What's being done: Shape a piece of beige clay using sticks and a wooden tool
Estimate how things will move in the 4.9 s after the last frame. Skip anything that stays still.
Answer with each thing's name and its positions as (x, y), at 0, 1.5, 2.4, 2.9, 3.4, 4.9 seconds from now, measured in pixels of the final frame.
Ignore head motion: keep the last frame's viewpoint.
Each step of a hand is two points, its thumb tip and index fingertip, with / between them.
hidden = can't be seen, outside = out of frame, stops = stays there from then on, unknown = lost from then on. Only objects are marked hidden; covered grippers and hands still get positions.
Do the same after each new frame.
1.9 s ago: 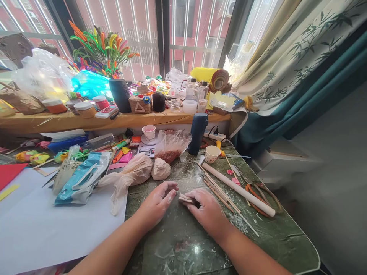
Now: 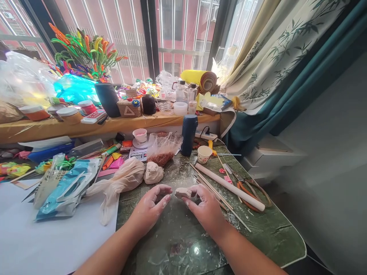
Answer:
small beige clay piece: (183, 193) (176, 203) (181, 199) (182, 200) (181, 201) (174, 202)
left hand: (169, 196)/(172, 191) (173, 210)/(176, 195) (170, 199)/(172, 192) (172, 207)/(174, 197) (174, 208)/(176, 193) (174, 205)/(176, 200)
right hand: (184, 200)/(184, 197) (182, 208)/(178, 202) (180, 205)/(181, 206) (179, 205)/(178, 203) (179, 206)/(180, 208) (179, 212)/(177, 195)

